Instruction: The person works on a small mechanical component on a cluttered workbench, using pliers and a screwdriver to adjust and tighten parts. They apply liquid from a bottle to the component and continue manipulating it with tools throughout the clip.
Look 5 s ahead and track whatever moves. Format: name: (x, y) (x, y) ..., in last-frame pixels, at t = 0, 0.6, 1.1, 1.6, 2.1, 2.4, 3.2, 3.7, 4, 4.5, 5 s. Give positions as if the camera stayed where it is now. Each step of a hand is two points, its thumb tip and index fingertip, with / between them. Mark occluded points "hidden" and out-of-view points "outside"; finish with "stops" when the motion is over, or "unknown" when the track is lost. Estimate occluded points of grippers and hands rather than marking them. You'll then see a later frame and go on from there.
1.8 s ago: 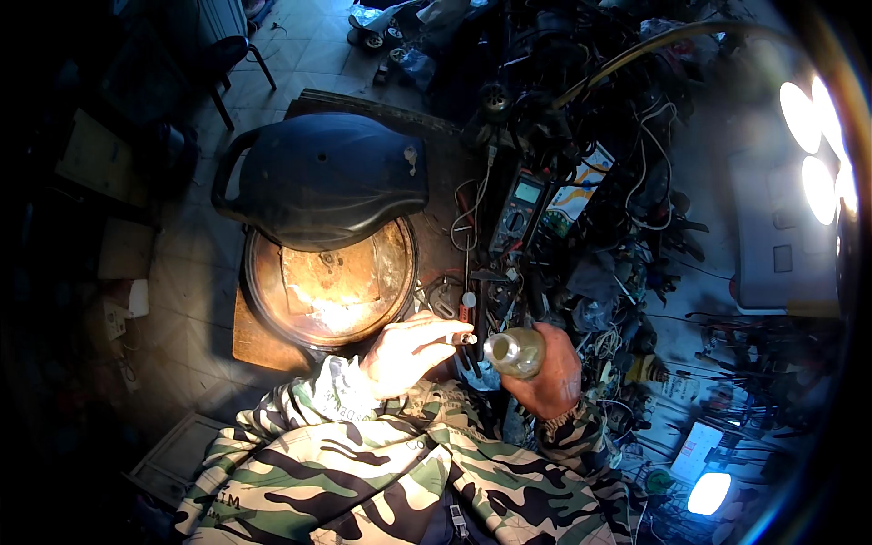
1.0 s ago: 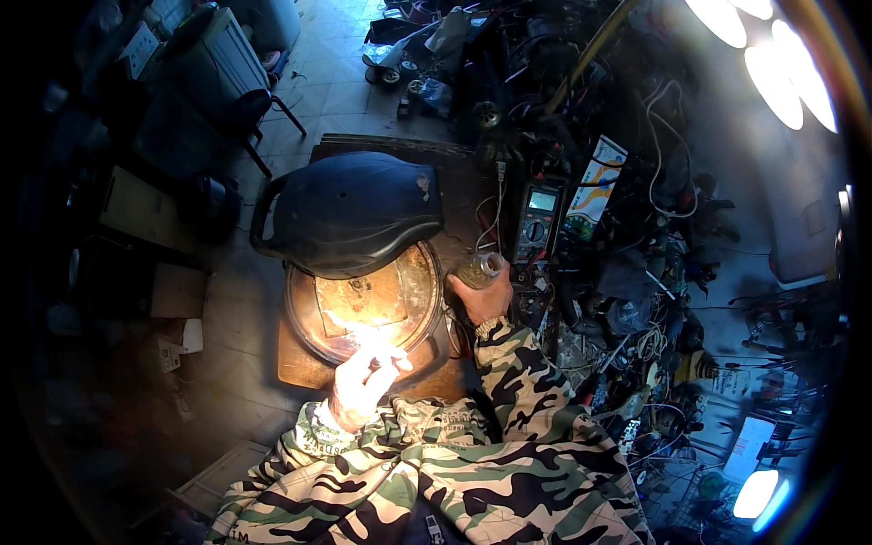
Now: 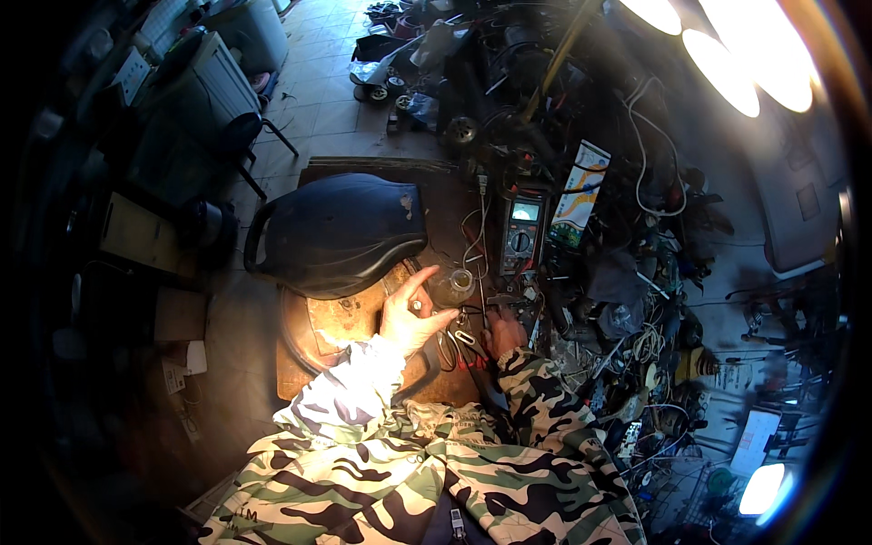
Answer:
white bottle cap: (488, 314) (482, 286) (464, 275) (464, 281) (461, 279) (455, 278) (474, 265) stops
small metal component with shaft: (416, 305) (430, 297) hidden hidden hidden hidden (440, 296) (392, 386) (370, 401) (356, 408) (357, 402)
left hand: (455, 317)/(436, 267) (464, 308)/(448, 264) (466, 306)/(459, 271) (468, 303)/(460, 272) (465, 301)/(458, 271) (458, 301)/(453, 266) (465, 304)/(453, 268) (414, 387)/(415, 365) (382, 404)/(392, 382) (371, 417)/(379, 411) (377, 399)/(384, 395)
right hand: (485, 330)/(490, 311) (482, 300)/(481, 270) (464, 299)/(462, 278) (461, 294)/(474, 277) (456, 290)/(474, 277) (452, 291)/(464, 274) (468, 274)/(490, 265) (478, 280)/(505, 257) (480, 372)/(498, 355) (469, 388)/(482, 383) (471, 384)/(486, 370)

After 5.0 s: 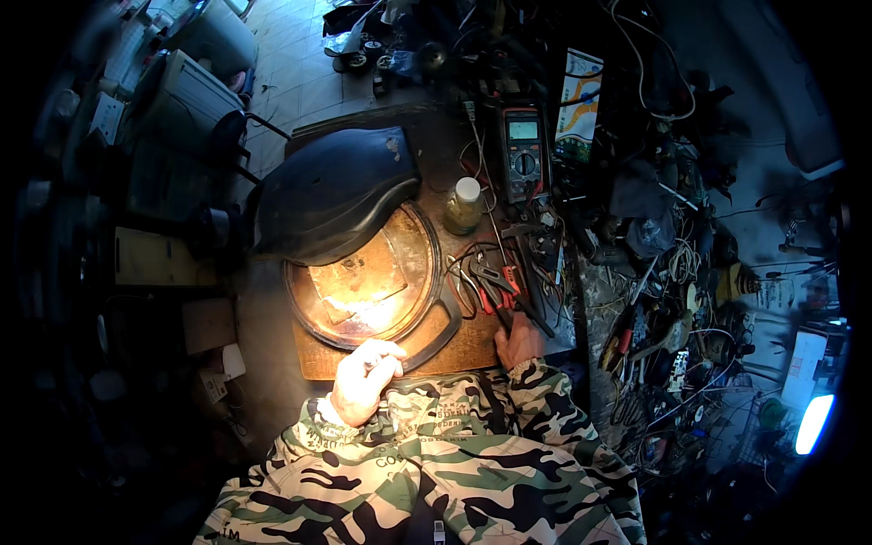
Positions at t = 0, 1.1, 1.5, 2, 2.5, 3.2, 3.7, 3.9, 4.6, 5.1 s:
small metal component with shaft: (371, 368) (411, 316) (409, 304) (417, 297) (429, 302) (429, 301) (438, 300) (436, 301) (435, 302) (442, 316)
groove-joint pliers with red and black handles: (504, 298) (619, 433) (534, 325) (456, 343) (451, 339) (448, 339) (455, 339) (455, 338) (453, 335) (470, 345)
left hand: (391, 362)/(399, 356) (430, 312)/(437, 297) (421, 302)/(427, 291) (427, 300)/(429, 290) (424, 305)/(438, 303) (432, 301)/(435, 302) (441, 306)/(440, 308) (442, 306)/(440, 308) (438, 300)/(442, 307) (454, 340)/(463, 325)
right hand: (500, 330)/(513, 313) (633, 425)/(606, 422) (549, 375)/(526, 339) (528, 370)/(505, 329) (537, 358)/(510, 318) (535, 358)/(511, 318) (537, 350)/(517, 317) (538, 347)/(520, 319) (543, 342)/(523, 319) (560, 325)/(550, 293)

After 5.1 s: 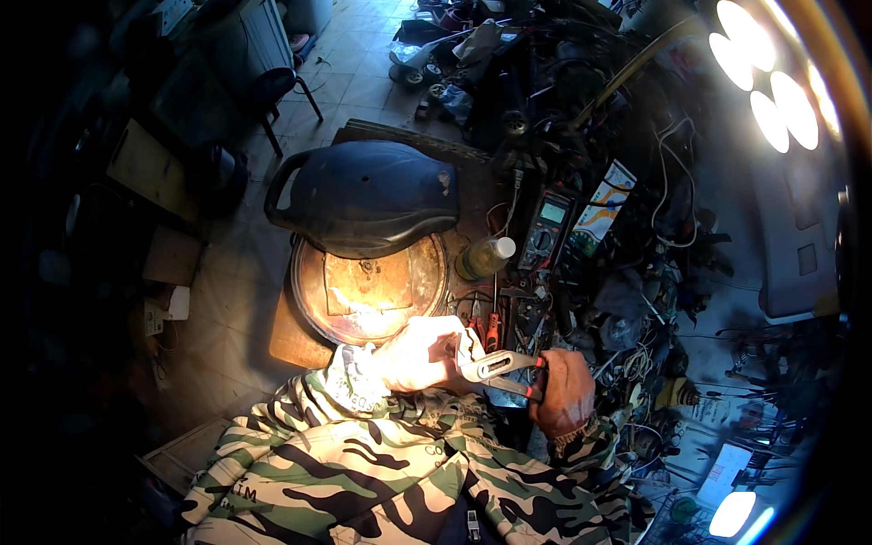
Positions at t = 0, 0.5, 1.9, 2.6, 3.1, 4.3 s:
small metal component with shaft: (454, 342) (466, 358) (453, 339) (457, 344) (466, 344) (478, 343)
groove-joint pliers with red and black handles: (504, 368) (520, 375) (522, 364) (528, 368) (527, 368) (545, 369)
left hand: (457, 365)/(469, 355) (474, 384)/(474, 372) (443, 358)/(469, 334) (457, 352)/(444, 335) (453, 365)/(468, 341) (478, 361)/(475, 332)
right hand: (541, 379)/(546, 350) (555, 374)/(553, 346) (547, 373)/(544, 348) (552, 378)/(548, 355) (554, 378)/(549, 353) (565, 378)/(561, 353)

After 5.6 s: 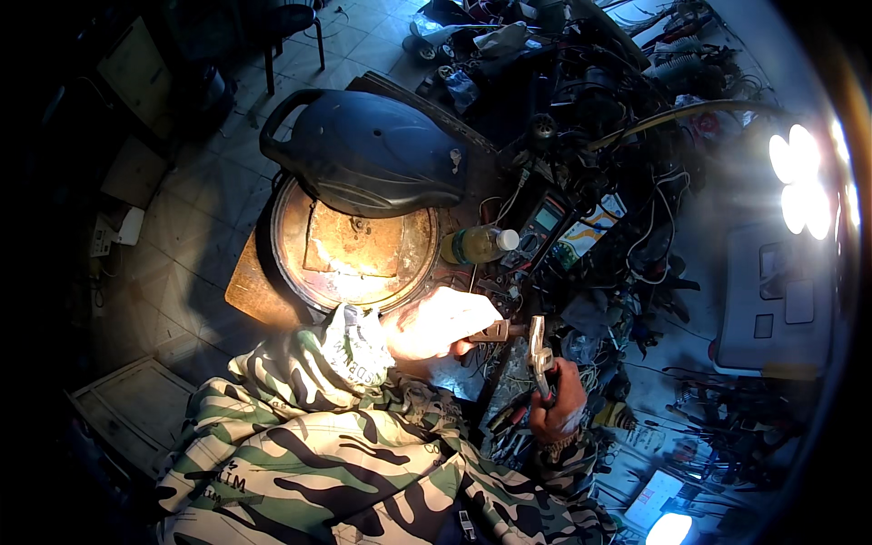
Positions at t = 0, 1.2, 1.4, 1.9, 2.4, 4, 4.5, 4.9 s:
small metal component with shaft: (493, 331) (479, 326) (479, 316) (464, 306) (428, 302) (365, 285) (359, 280) (376, 270)
groove-joint pliers with red and black handles: (541, 364) (530, 360) (531, 357) (513, 354) (478, 355) (444, 337) stops
left hand: (492, 328)/(498, 325) (474, 323)/(486, 315) (477, 339)/(481, 301) (445, 309)/(458, 311) (415, 310)/(428, 297) (364, 298)/(377, 280) (359, 286)/(362, 270) (347, 270)/(348, 250)
right hand: (542, 387)/(549, 361) (537, 385)/(541, 361) (535, 383)/(540, 357) (517, 377)/(524, 353) (485, 382)/(509, 340) (371, 322)/(399, 299) (355, 290)/(362, 270) (378, 286)/(388, 266)

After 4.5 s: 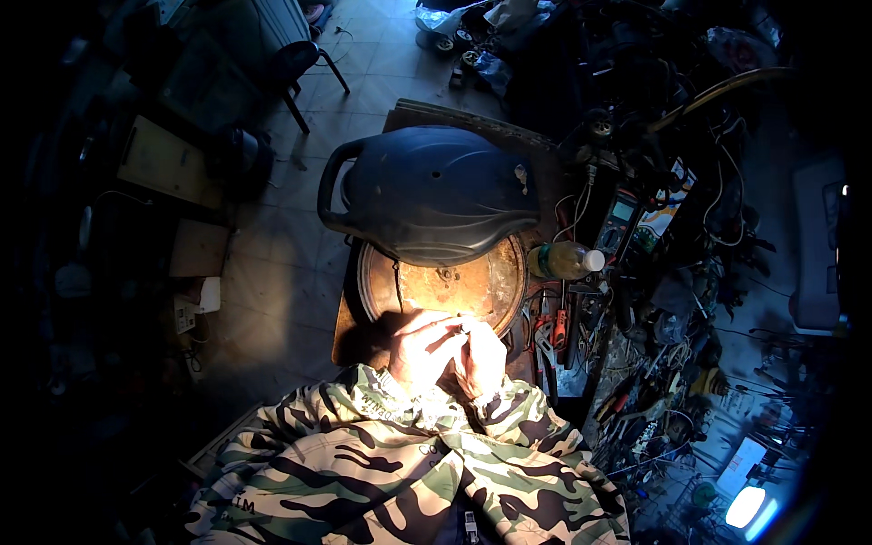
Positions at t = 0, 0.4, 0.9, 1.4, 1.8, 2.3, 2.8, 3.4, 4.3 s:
small metal component with shaft: (458, 328) (470, 308) (466, 296) (466, 295) (466, 296) (465, 298) (465, 300) (465, 302) (466, 312)
left hand: (459, 336)/(458, 321) (443, 318)/(439, 298) (430, 307)/(432, 294) (427, 308)/(430, 296) (428, 303)/(429, 292) (428, 302)/(429, 293) (427, 305)/(429, 295) (426, 306)/(429, 295) (444, 323)/(446, 315)
right hand: (455, 336)/(458, 318) (475, 322)/(480, 303) (491, 315)/(493, 293) (492, 313)/(490, 290) (490, 320)/(489, 294) (489, 321)/(487, 297) (489, 322)/(485, 300) (489, 325)/(486, 301) (463, 327)/(454, 330)

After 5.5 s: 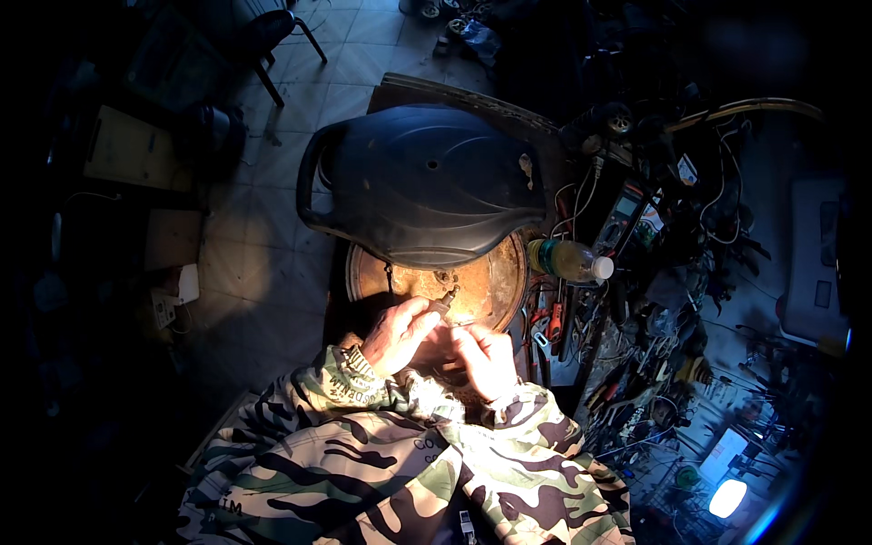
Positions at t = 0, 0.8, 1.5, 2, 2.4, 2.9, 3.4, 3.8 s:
small metal component with shaft: (440, 305) (442, 303) (446, 283) (444, 283) (373, 252) (338, 213) (353, 231) (443, 289)
left hand: (437, 317)/(438, 318) (430, 316)/(424, 294) (429, 300)/(427, 278) (426, 301)/(423, 287) (364, 273)/(354, 268) (332, 235)/(325, 232) (349, 257)/(334, 249) (422, 303)/(419, 290)
right hand: (454, 332)/(448, 342) (473, 290)/(473, 316) (474, 269)/(478, 283) (476, 262)/(471, 270) (496, 233)/(492, 243) (493, 214)/(497, 221) (509, 236)/(512, 244) (467, 288)/(464, 271)

